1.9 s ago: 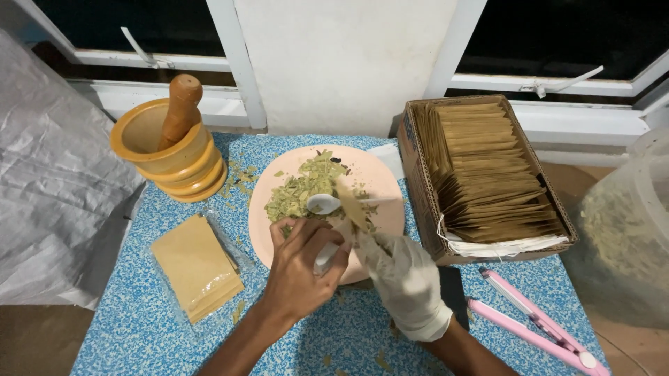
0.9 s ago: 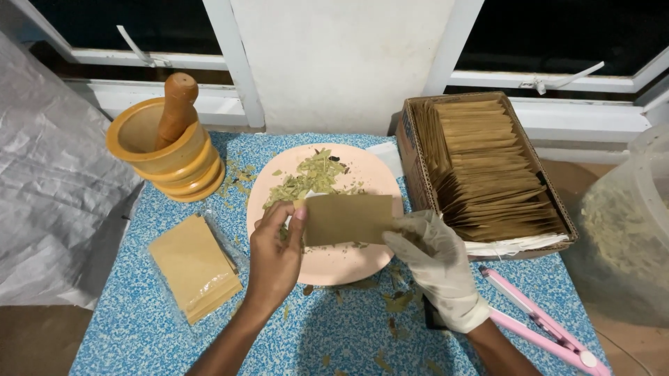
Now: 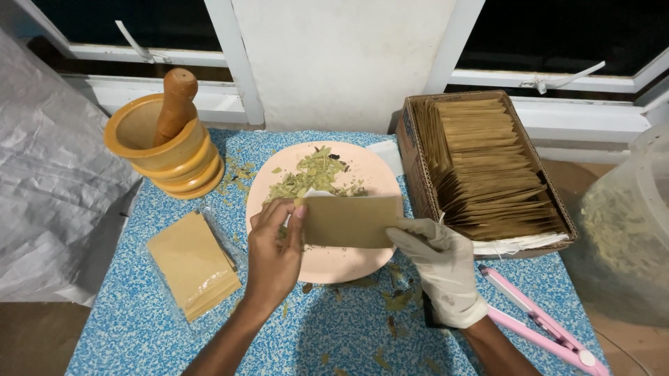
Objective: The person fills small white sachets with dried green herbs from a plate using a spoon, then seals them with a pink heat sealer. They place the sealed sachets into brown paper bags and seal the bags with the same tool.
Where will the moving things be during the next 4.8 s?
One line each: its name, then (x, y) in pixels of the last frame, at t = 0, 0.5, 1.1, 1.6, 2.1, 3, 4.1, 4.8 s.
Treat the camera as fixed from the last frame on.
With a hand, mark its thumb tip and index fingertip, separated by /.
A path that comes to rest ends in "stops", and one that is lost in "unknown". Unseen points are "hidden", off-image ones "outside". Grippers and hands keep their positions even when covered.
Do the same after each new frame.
brown paper bag: (350, 221) (350, 219) (352, 220) (353, 221) (353, 223) (356, 221) (364, 226) (365, 227)
small white sachet: hidden hidden hidden hidden hidden (297, 223) (313, 203) (300, 223)
left hand: (302, 210)/(310, 217) (302, 210)/(311, 211) (305, 211)/(314, 213) (301, 210)/(316, 220) (300, 207)/(313, 216) (307, 213)/(321, 216) (311, 216)/(320, 212) (314, 219)/(321, 218)

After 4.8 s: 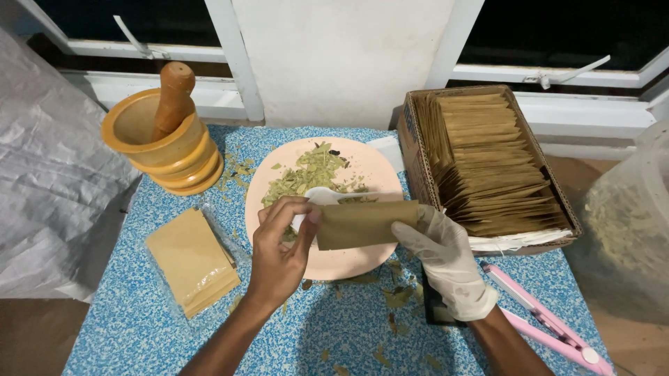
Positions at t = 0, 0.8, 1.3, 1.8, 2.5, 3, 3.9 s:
brown paper bag: (365, 225) (363, 226) (369, 214) (373, 213) (371, 210) (367, 206) (355, 227)
small white sachet: (299, 220) (298, 220) (301, 222) (302, 223) (298, 220) (297, 213) (313, 198)
left hand: (313, 217)/(320, 215) (314, 212)/(321, 212) (323, 216)/(324, 218) (324, 220)/(327, 222) (321, 216)/(323, 219) (311, 210)/(318, 212) (305, 204)/(313, 206)
right hand: (394, 227)/(385, 215) (394, 230)/(392, 214) (387, 224)/(388, 204) (389, 216)/(391, 196) (390, 226)/(394, 206) (405, 224)/(406, 212) (404, 236)/(403, 227)

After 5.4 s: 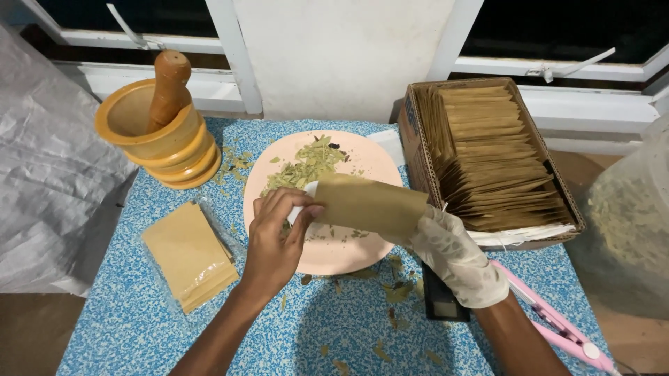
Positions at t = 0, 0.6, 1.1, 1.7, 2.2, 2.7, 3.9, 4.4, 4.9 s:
brown paper bag: (369, 207) (371, 206) (375, 206) (351, 246) (355, 263) (352, 260) (362, 275) (343, 250) (342, 246)
small white sachet: (297, 211) (299, 214) (303, 217) (324, 192) (371, 222) (367, 224) (381, 239) (396, 222) (399, 221)
left hand: (316, 208)/(319, 211) (318, 211)/(321, 212) (317, 212)/(322, 215) (345, 239)/(332, 206) (382, 314)/(372, 220) (378, 299)/(361, 228) (386, 313)/(376, 240) (378, 287)/(347, 218) (373, 272)/(340, 214)
right hand: (409, 258)/(406, 254) (403, 258)/(401, 256) (389, 241)/(386, 242) (388, 266)/(374, 257) (398, 268)/(345, 262) (395, 271)/(346, 262) (381, 246)/(380, 214) (394, 231)/(400, 198) (391, 234)/(400, 200)

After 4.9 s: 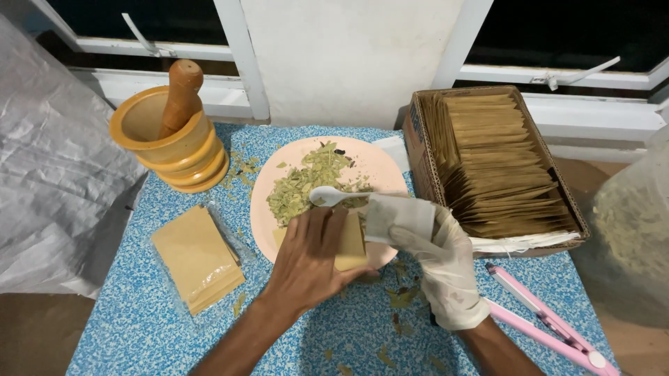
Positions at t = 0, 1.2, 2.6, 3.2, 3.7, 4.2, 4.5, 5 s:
brown paper bag: (345, 244) (339, 236) (347, 246) (351, 255) (351, 256) (353, 257) (351, 255) (345, 252)
small white sachet: (400, 220) (384, 237) (380, 240) (383, 258) (382, 258) (384, 259) (381, 260) (374, 253)
left hand: (375, 271)/(344, 214) (370, 269)/(333, 204) (379, 282)/(348, 215) (376, 296)/(355, 219) (376, 297)/(356, 221) (375, 299)/(357, 222) (376, 298)/(355, 221) (374, 291)/(350, 215)
right hand: (392, 232)/(402, 200) (368, 252)/(362, 210) (370, 252)/(370, 232) (389, 238)/(382, 225) (387, 248)/(383, 217) (389, 245)/(382, 225) (386, 253)/(378, 236) (379, 257)/(371, 238)

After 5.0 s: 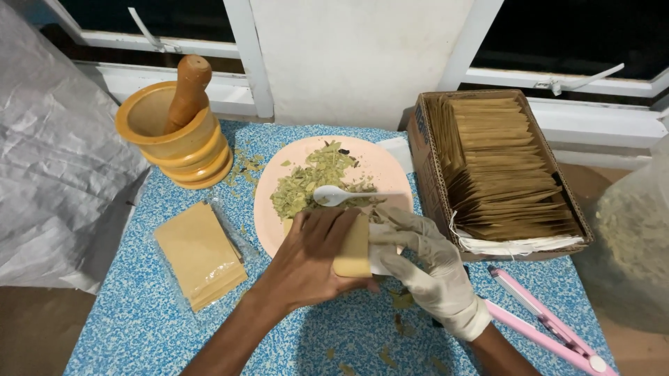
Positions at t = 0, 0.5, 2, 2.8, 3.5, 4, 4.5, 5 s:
brown paper bag: (351, 251) (352, 254) (359, 267) (360, 266) (358, 260) (357, 259) (355, 257) (353, 251)
left hand: (380, 291)/(357, 214) (377, 301)/(362, 221) (380, 308)/(371, 237) (383, 305)/(368, 238) (380, 298)/(368, 229) (380, 297)/(364, 222) (379, 295)/(363, 220) (384, 295)/(359, 213)
right hand: (386, 256)/(377, 238) (382, 289)/(360, 252) (354, 326)/(374, 215) (355, 322)/(371, 215) (363, 307)/(363, 274) (358, 307)/(375, 281) (361, 301)/(360, 266) (366, 268)/(360, 242)

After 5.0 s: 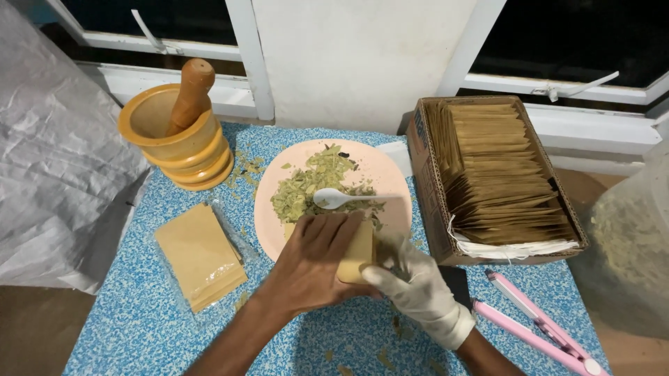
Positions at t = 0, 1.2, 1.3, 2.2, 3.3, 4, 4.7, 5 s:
brown paper bag: (353, 253) (367, 262) (367, 263) (372, 265) (363, 256) (358, 254) (359, 254) (359, 248)
left hand: (383, 297)/(360, 215) (366, 243)/(368, 234) (367, 246)/(370, 236) (359, 240)/(362, 240) (356, 232)/(357, 233) (352, 229)/(350, 232) (357, 232)/(349, 230) (353, 231)/(356, 226)
right hand: (366, 270)/(360, 245) (378, 250)/(377, 232) (379, 251)/(376, 233) (397, 252)/(388, 233) (401, 255)/(387, 233) (375, 249)/(372, 237) (383, 243)/(376, 238) (385, 244)/(376, 241)

